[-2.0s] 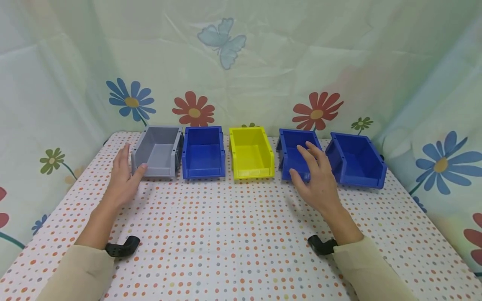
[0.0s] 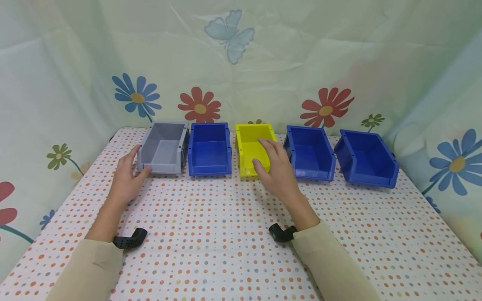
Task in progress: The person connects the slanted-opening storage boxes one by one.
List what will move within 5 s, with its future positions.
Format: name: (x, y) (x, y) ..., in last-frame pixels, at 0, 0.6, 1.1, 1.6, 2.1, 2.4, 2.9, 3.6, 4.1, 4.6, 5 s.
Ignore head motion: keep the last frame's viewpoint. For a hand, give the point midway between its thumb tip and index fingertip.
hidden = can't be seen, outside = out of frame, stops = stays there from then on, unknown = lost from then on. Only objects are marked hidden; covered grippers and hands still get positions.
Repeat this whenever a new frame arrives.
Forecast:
blue storage bin: (210, 150) (210, 150) (210, 150) (210, 150) (210, 150) (209, 149) (209, 145) (209, 139) (207, 138) (205, 138) (203, 136)
right hand: (267, 149) (250, 143) (236, 144) (229, 149) (233, 149) (234, 151) (235, 148) (236, 146) (233, 145) (231, 143) (229, 138)

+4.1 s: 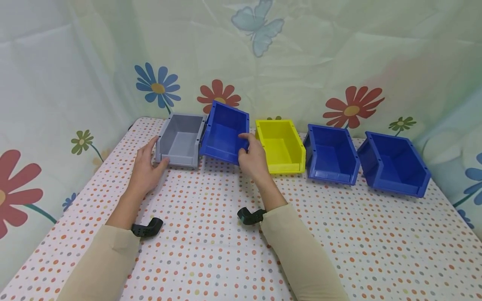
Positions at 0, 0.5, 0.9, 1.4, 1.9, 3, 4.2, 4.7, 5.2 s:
right hand: (252, 142) (250, 139) (247, 134) (248, 132) (231, 130) (207, 136) (206, 140) stops

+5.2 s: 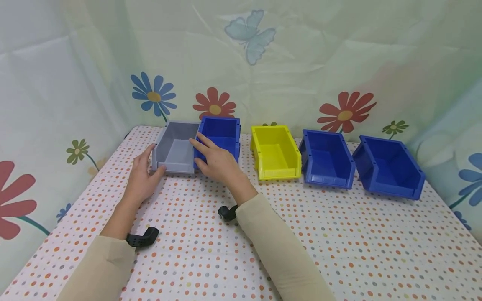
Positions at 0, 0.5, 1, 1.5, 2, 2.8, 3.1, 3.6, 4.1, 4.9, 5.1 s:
right hand: (202, 150) (203, 151) (203, 153) (203, 154) (203, 155) (204, 155) (204, 155) (210, 152) (215, 152) (240, 148) (249, 146)

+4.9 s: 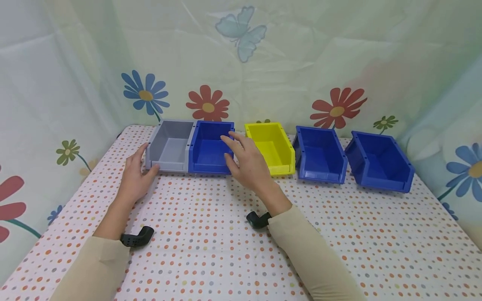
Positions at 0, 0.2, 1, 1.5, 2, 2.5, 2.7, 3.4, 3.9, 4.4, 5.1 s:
yellow storage bin: (270, 150) (270, 150) (270, 150) (270, 150) (268, 149) (263, 148) (263, 149) (262, 148) (262, 142) (263, 136) (259, 135)
right hand: (234, 145) (243, 144) (265, 144) (276, 144) (280, 145) (287, 143) (290, 146) (290, 148) (292, 145) (293, 141) (290, 141)

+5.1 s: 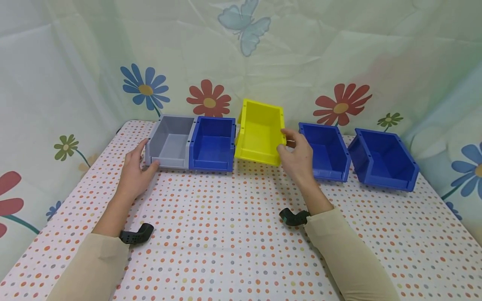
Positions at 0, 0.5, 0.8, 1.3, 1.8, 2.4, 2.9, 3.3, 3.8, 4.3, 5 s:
right hand: (293, 138) (291, 139) (291, 138) (288, 135) (287, 133) (278, 131) (270, 131) (262, 132) (253, 136) (243, 142) (242, 143)

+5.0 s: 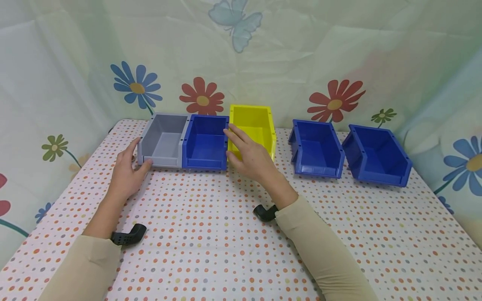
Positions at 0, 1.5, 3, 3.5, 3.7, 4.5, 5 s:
yellow storage bin: (252, 133) (251, 137) (250, 141) stops
right hand: (236, 141) (235, 143) (234, 147) (235, 148) stops

